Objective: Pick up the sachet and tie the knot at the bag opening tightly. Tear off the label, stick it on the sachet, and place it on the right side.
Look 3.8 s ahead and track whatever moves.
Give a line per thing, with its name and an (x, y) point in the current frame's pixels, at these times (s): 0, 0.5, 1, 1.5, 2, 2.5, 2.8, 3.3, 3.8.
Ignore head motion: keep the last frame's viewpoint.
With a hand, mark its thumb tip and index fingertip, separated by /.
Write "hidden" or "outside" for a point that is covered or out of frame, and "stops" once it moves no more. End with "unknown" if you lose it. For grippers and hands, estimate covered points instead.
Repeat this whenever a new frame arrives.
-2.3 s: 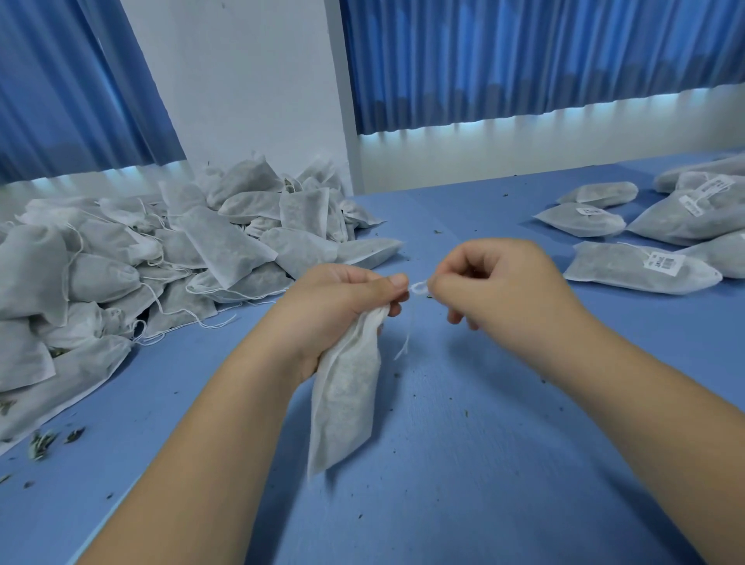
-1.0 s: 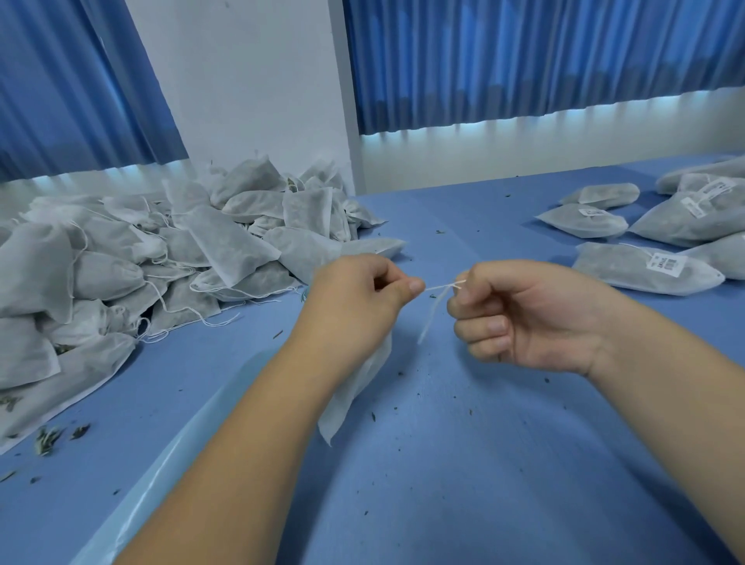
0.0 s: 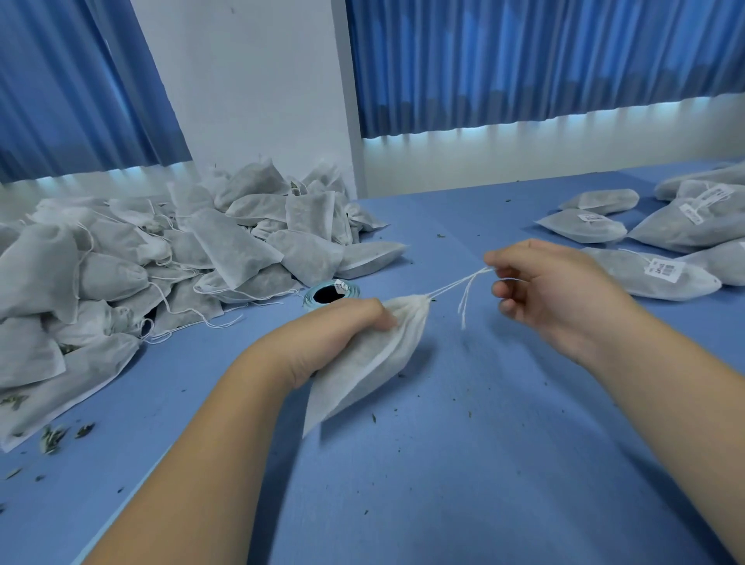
white drawstring sachet: (367, 361) (412, 361) (418, 349) (414, 332) (409, 326) (311, 288) (276, 301) (294, 332) (302, 349)
label roll with blue backing strip: (329, 297) (329, 297) (329, 297) (329, 297) (329, 297) (329, 297) (329, 297) (332, 304) (354, 308)
white barcode label: hidden hidden hidden hidden hidden hidden (349, 322) (358, 319) (367, 315)
left hand: (400, 330)/(389, 343) (411, 285)/(407, 307) (435, 292)/(423, 303) (411, 268)/(430, 285) (409, 281)/(421, 299) (302, 255)/(307, 257) (277, 277)/(295, 279) (294, 304)/(310, 308) (311, 314)/(315, 321)
right hand: (480, 256)/(502, 262) (405, 304)/(426, 305) (420, 288)/(434, 292) (424, 304)/(407, 304) (432, 302)/(403, 299) (418, 314)/(401, 308) (381, 344)/(397, 344) (333, 332)/(325, 313) (345, 320)/(354, 309)

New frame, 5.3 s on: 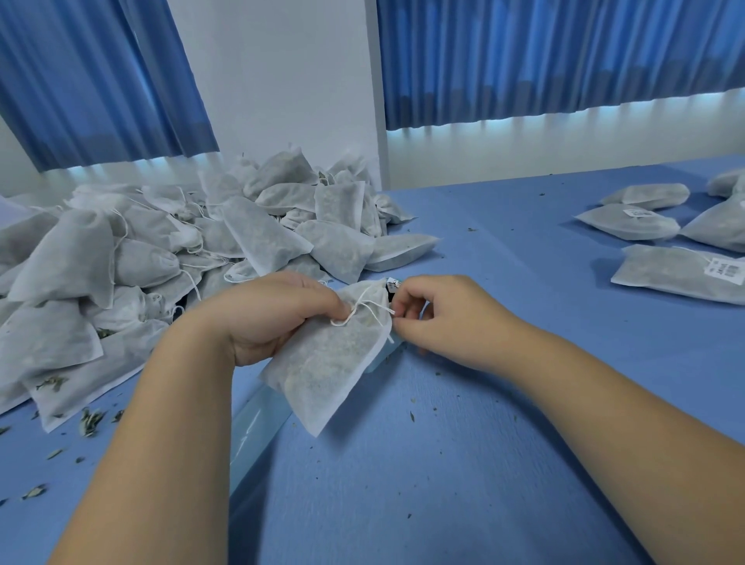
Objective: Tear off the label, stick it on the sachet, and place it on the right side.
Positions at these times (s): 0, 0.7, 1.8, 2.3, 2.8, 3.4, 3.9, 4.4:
white drawstring sachet: (329, 359) (327, 357) (369, 301) (441, 348) (450, 372) (434, 364) (438, 349) (463, 345)
white barcode label: hidden (406, 327) (470, 188) (429, 229) (455, 288) (451, 308) (450, 296) (469, 299)
left hand: (352, 317)/(334, 335) (346, 317)/(332, 330) (372, 256)/(380, 261) (440, 305)/(455, 308) (461, 339)/(470, 332) (439, 326)/(458, 331) (461, 279)/(467, 301) (476, 265)/(478, 298)
right hand: (393, 322)/(395, 325) (419, 314)/(402, 302) (493, 206)/(448, 188) (448, 244)/(441, 244) (481, 288)/(463, 288) (479, 313)/(451, 312) (469, 289)/(469, 263) (473, 289)/(473, 301)

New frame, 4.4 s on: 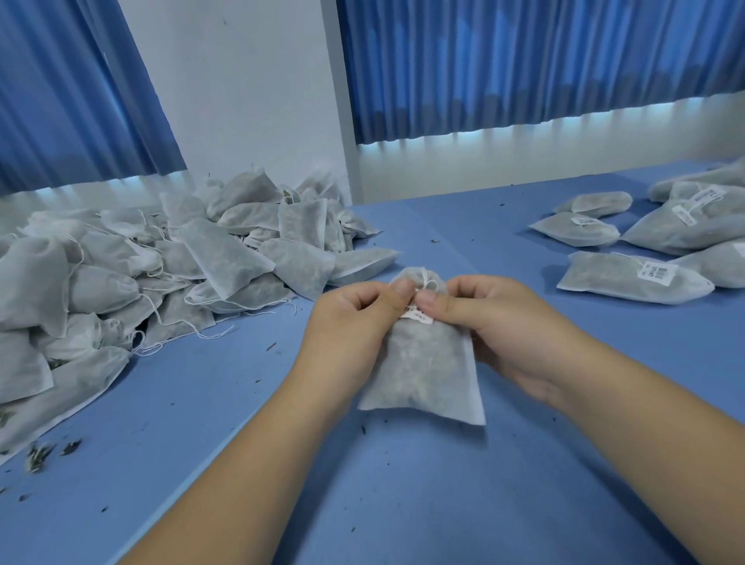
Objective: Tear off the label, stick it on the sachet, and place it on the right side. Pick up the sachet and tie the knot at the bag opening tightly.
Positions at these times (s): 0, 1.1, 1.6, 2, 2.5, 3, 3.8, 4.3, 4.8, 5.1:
white drawstring sachet: (424, 355) (486, 291) (622, 200) (634, 236) stops
white drawstring sachet: (221, 256) (221, 256) (221, 256) (221, 256) (221, 256) (221, 256) (221, 256) (219, 251) (225, 254) (240, 264)
label roll with blue backing strip: (346, 312) (346, 312) (346, 312) (345, 316) (344, 322) (356, 313) (359, 310) (365, 314) stops
white barcode label: (417, 312) (484, 250) (633, 178) (651, 215) stops
white barcode label: hidden hidden hidden hidden hidden (335, 345) (318, 351) (321, 363) stops
left hand: (414, 281)/(420, 312) (476, 242)/(493, 253) (483, 243)/(492, 245) (384, 260)/(383, 271) (347, 343)/(326, 323) (257, 352)/(258, 363) (245, 300)/(258, 302) (212, 282)/(218, 282) (178, 287)/(182, 281) (195, 262)/(212, 263)
right hand: (412, 304)/(418, 314) (485, 263)/(474, 257) (605, 231)/(601, 232) (488, 275)/(487, 277) (372, 327)/(313, 313) (371, 329)/(366, 331) (346, 299)/(350, 305) (232, 275)/(238, 264) (225, 276)/(242, 246) (213, 280)/(235, 241)

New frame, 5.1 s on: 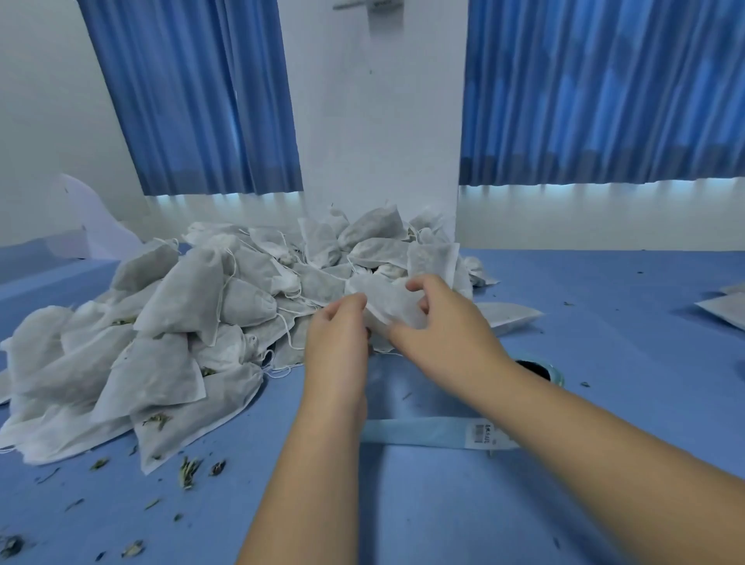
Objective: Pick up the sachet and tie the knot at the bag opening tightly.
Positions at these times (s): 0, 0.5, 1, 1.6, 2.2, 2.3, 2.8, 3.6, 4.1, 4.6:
white drawstring sachet: (389, 303) (460, 421) (460, 515) (486, 528) (489, 537) (496, 543) (496, 554) (507, 546) (501, 529) (490, 535)
left hand: (362, 298)/(374, 299) (468, 317)/(491, 328) (578, 431)/(586, 470) (577, 424)/(624, 445) (604, 403)/(628, 441) (620, 409)/(643, 459) (592, 390)/(600, 420) (610, 419)/(622, 443) (610, 400)/(582, 423) (567, 379)/(562, 409)
right hand: (379, 320)/(398, 281) (518, 401)/(507, 370) (542, 418)/(521, 420) (582, 375)/(593, 397) (594, 364)/(599, 387) (589, 372)/(595, 393) (592, 373)/(613, 406) (632, 434)/(635, 454) (568, 407)/(597, 398) (570, 394)/(567, 404)

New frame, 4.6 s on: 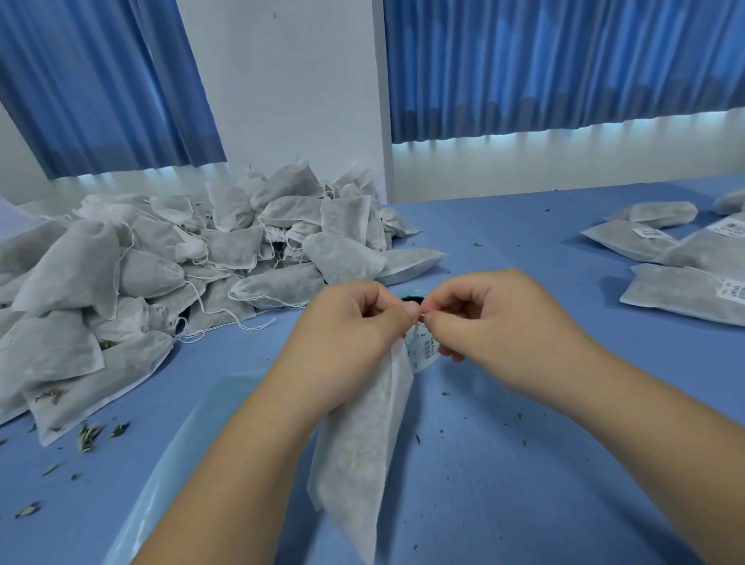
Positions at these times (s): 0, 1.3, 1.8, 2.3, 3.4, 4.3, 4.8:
white drawstring sachet: (363, 443) (369, 432) (372, 428) (369, 430) (375, 444) (371, 447) (362, 449)
left hand: (418, 302)/(411, 328) (415, 302)/(417, 331) (410, 288)/(424, 311) (411, 293)/(413, 317) (416, 297)/(418, 325) (426, 303)/(430, 327) (420, 305)/(414, 330)
right hand: (421, 314)/(414, 323) (423, 315)/(425, 321) (422, 298)/(417, 295) (415, 313)/(420, 328) (418, 310)/(422, 325) (454, 272)/(459, 276) (457, 267)/(472, 273)

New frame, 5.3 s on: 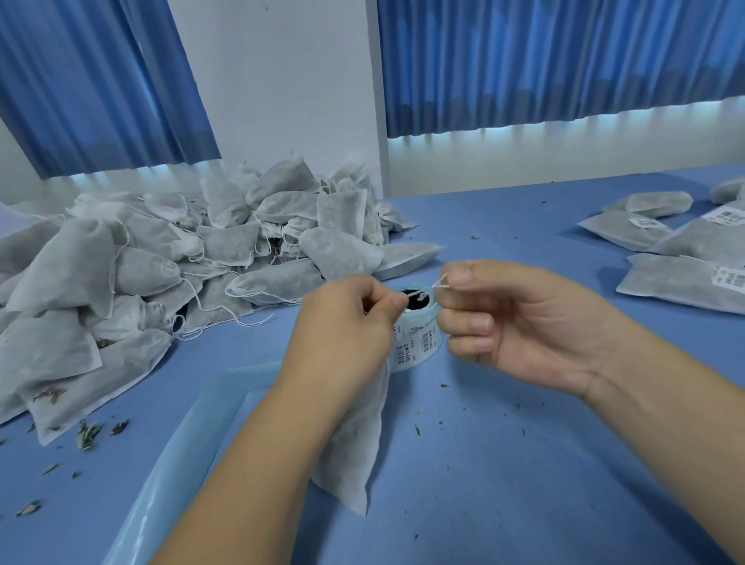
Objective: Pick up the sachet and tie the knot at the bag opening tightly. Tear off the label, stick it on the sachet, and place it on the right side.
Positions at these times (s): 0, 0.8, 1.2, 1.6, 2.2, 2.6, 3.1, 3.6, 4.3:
white drawstring sachet: (353, 440) (390, 415) (397, 341) (396, 327) (333, 291) (317, 278) (379, 299) (392, 310) (395, 313)
label roll with blue backing strip: (414, 320) (414, 320) (414, 320) (414, 320) (414, 320) (410, 316) (417, 307) stops
white barcode label: hidden hidden hidden hidden (376, 367) hidden hidden hidden (403, 349)
left hand: (396, 291)/(393, 315) (442, 360)/(421, 355) (389, 262)/(381, 283) (414, 285)/(398, 276) (330, 269)/(310, 248) (309, 263)/(276, 194) (364, 330)/(392, 348) (397, 357)/(401, 361) (400, 352)/(405, 362)
right hand: (443, 291)/(482, 292) (493, 237)/(511, 247) (400, 310)/(417, 310) (413, 316)/(404, 322) (420, 336)/(408, 331) (382, 372)/(378, 375) (387, 362)/(405, 361) (397, 359)/(401, 356) (403, 357)/(408, 364)

